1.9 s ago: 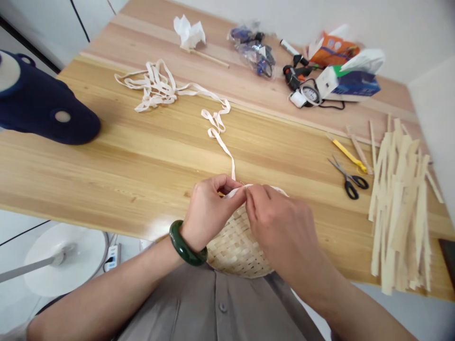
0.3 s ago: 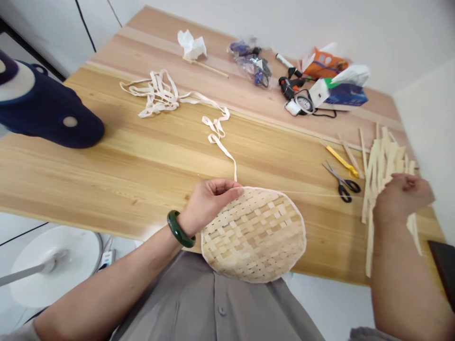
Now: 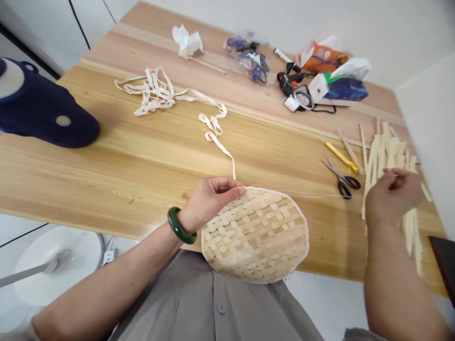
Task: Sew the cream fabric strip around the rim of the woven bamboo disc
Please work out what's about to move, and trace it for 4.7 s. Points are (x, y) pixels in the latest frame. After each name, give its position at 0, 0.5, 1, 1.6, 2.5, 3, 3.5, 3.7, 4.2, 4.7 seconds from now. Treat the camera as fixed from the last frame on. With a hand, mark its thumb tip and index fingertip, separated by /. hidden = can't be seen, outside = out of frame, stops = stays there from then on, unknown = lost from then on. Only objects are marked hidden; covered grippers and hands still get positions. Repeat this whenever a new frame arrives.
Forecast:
round woven bamboo disc: (255, 235) (256, 234) (258, 235) (261, 238) (258, 238) (250, 232) (252, 232) (247, 232) (245, 231) (241, 239)
sewing needle with thread: (385, 172) (250, 186) (254, 188) (254, 189) (251, 188) (252, 189) (253, 190) (253, 191) (249, 188) (244, 190)
left hand: (251, 189)/(246, 194) (252, 191)/(248, 193) (253, 191)/(250, 195) (256, 195)/(252, 195) (259, 194)/(253, 195) (243, 187)/(241, 191) (246, 189)/(243, 194) (247, 188)/(243, 192) (247, 188)/(242, 192) (246, 192)/(241, 196)
right hand: (379, 178)/(382, 173) (254, 195)/(250, 192) (258, 198)/(252, 195) (255, 191)/(253, 199) (256, 190)/(252, 191) unknown

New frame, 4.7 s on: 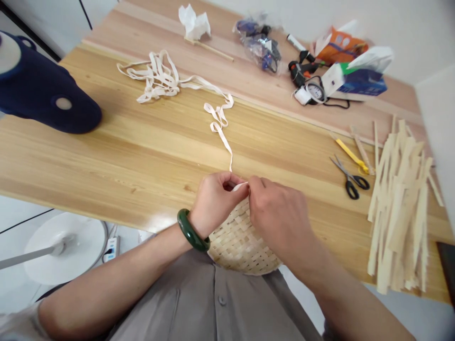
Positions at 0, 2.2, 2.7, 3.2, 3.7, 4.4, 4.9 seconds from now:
round woven bamboo disc: (243, 235) (268, 235) (266, 227) (259, 221) (264, 215) (276, 211) (263, 212)
long cream fabric strip: (218, 115) (219, 113) (223, 111) (223, 106) (223, 104) (213, 114) (209, 113)
sewing needle with thread: (248, 185) hidden (310, 183) (284, 180) (295, 173) (313, 176) (296, 176)
left hand: (250, 187)/(245, 191) (254, 189)/(249, 192) (256, 177)/(251, 177) (249, 153)/(254, 163) (235, 153)/(236, 158) (181, 135)/(189, 134) (249, 143)/(253, 131)

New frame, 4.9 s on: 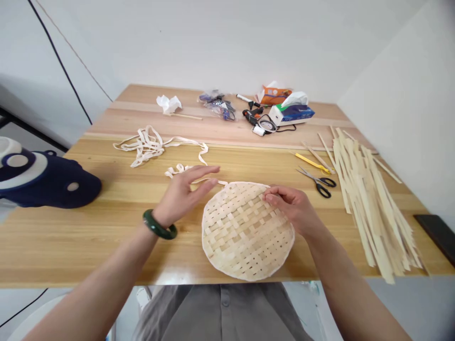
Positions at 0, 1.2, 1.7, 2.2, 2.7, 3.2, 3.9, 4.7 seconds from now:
round woven bamboo disc: (248, 231) (232, 214) (230, 216) (230, 218) (233, 217) (234, 216) (228, 215) (228, 218)
sewing needle with thread: (264, 194) (237, 171) (233, 179) (230, 184) (232, 183) (231, 184) (228, 181) (225, 185)
left hand: (218, 181)/(222, 171) (230, 174)/(229, 180) (222, 174)/(225, 178) (222, 178)/(226, 179) (220, 179)/(223, 181) (220, 181)/(225, 184) (223, 178)/(222, 179) (223, 180)/(221, 186)
right hand: (265, 196)/(264, 202) (238, 173)/(238, 176) (234, 178)/(234, 182) (231, 183)/(232, 187) (232, 183)/(232, 187) (232, 183)/(231, 186) (229, 181)/(228, 185) (226, 183)/(224, 187)

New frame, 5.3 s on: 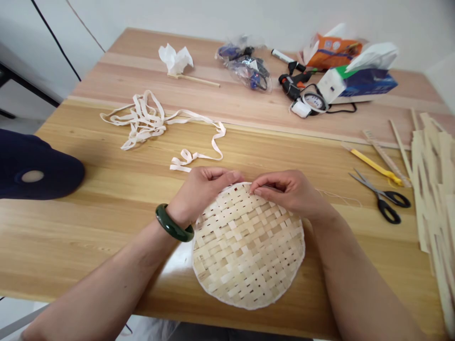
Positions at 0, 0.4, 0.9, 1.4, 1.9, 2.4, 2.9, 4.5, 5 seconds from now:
round woven bamboo disc: (249, 245) (249, 247) (248, 246) (253, 247) (260, 247) (266, 255) (266, 252) (257, 253) (257, 262)
sewing needle with thread: (250, 191) (248, 192) (247, 191) (259, 177) (260, 184) (256, 188) (255, 186) (267, 177) (317, 190)
left hand: (245, 173)/(244, 181) (245, 183)/(242, 188) (246, 185)/(242, 191) (251, 187)/(246, 192) (254, 187)/(249, 192) (259, 197)/(254, 198) (258, 191)/(253, 195) (251, 187)/(247, 194) (248, 194)/(247, 199)
right hand: (253, 191)/(250, 194) (251, 191)/(247, 195) (251, 191)/(247, 194) (263, 177)/(258, 175) (263, 189)/(256, 190) (258, 190)/(255, 195) (257, 189)/(256, 190) (283, 179)/(273, 180) unknown

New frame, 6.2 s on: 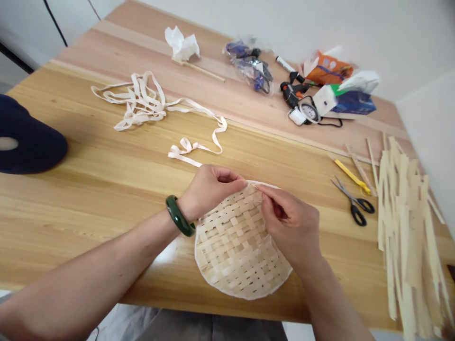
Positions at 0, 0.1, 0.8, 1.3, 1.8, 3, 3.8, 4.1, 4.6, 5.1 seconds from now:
round woven bamboo disc: (244, 241) (244, 241) (245, 240) (243, 248) (245, 241) (274, 265) (282, 312) (276, 305) (272, 298) (269, 310)
long cream fabric strip: (192, 146) (192, 145) (191, 146) (192, 146) (190, 146) (191, 147) (193, 149) (196, 151) (200, 152) (200, 156)
sewing needle with thread: (255, 187) (254, 186) (254, 187) (251, 188) (248, 182) (399, 213) (385, 219) (361, 221) (317, 224) (272, 227)
left hand: (250, 184)/(246, 189) (250, 184)/(246, 189) (250, 185)/(247, 189) (248, 188)/(245, 193) (250, 184)/(246, 190) (268, 197)/(260, 201) (274, 216)/(265, 218) (276, 223)/(269, 226) (274, 224)/(268, 227) (272, 238)/(269, 237)
right hand: (267, 198)/(254, 188) (267, 198)/(254, 188) (268, 197)/(251, 194) (259, 194)/(251, 202) (259, 183)/(261, 185) (409, 184)/(422, 204) (381, 211)/(388, 214) (275, 231)/(273, 219) (276, 248)/(271, 223) (277, 234)/(273, 240)

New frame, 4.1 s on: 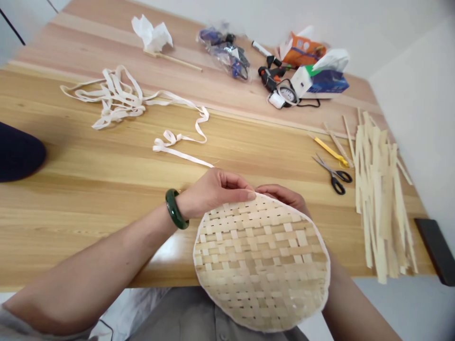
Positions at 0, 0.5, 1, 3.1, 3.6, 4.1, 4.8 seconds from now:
round woven bamboo disc: (262, 261) (259, 257) (258, 268) (240, 242) (238, 240) (238, 245) (233, 254)
sewing needle with thread: (335, 186) (297, 193) (257, 201) hidden (252, 192) (250, 195) (239, 192)
left hand: (258, 195)/(253, 200) (258, 197)/(253, 201) (257, 210)/(255, 210) (242, 190)/(239, 195) (244, 188)/(240, 194) (243, 193)/(241, 197) (236, 192)/(233, 198)
right hand: (259, 204)/(257, 194) (262, 218)/(256, 198) (262, 206)/(259, 213) unknown

